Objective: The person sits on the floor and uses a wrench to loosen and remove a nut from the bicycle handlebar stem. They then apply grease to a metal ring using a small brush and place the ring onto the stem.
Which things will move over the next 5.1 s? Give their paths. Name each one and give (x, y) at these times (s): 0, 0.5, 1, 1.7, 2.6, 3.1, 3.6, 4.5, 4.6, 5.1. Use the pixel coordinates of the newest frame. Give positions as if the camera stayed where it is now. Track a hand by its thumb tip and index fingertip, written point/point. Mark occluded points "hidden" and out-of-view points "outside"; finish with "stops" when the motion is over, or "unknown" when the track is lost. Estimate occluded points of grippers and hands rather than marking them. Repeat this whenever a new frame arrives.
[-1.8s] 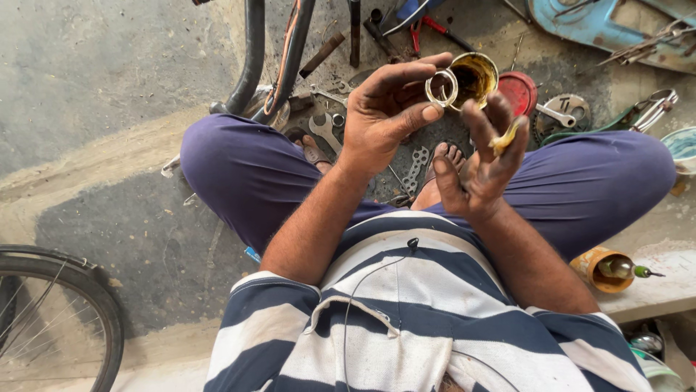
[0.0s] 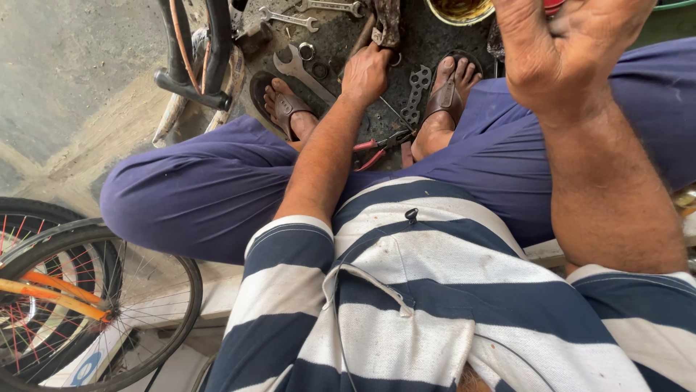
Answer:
silver threaded ring nut: (394, 58) (371, 56) (327, 54) (302, 212) (267, 266) (289, 300) (280, 284) (303, 306) (304, 300) (294, 298)
left hand: (381, 65)/(390, 58) (388, 78)/(376, 66) (308, 54)/(322, 22) (283, 241)/(270, 192) (268, 294)/(229, 267) (269, 334)/(258, 280) (269, 320)/(245, 265) (291, 342)/(276, 292) (290, 336)/(277, 283) (286, 335)/(260, 281)

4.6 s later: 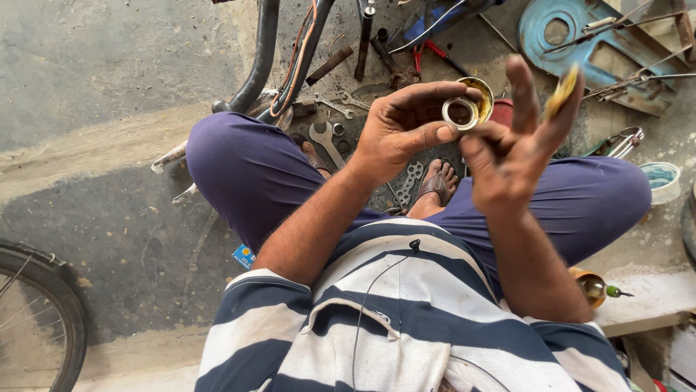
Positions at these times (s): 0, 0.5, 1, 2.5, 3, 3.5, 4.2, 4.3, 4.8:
left hand: (448, 131)/(459, 91) (445, 130)/(451, 88) (444, 130)/(450, 87) (446, 137)/(446, 98) (445, 138)/(452, 101) (441, 137)/(444, 102) (443, 138)/(456, 104) (443, 137)/(454, 104) (442, 140)/(449, 106)
right hand: (468, 134)/(569, 76) (459, 133)/(485, 96) (456, 145)/(524, 101) (468, 156)/(535, 111) (452, 151)/(546, 108) (441, 161)/(530, 122) (463, 149)/(556, 105) (447, 160)/(547, 121) (450, 166)/(540, 149)

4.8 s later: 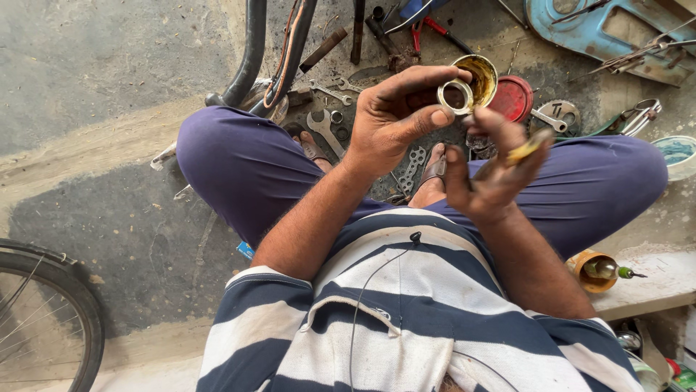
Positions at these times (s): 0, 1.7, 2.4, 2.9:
silver threaded ring nut: (455, 97) (401, 117) (385, 157) (385, 157)
left hand: (441, 119)/(448, 79) (397, 130)/(409, 98) (377, 130)/(391, 111) (377, 140)/(377, 129)
right hand: (454, 144)/(554, 121) (527, 89)/(560, 80) (502, 98)/(527, 91) (499, 94)/(512, 97)

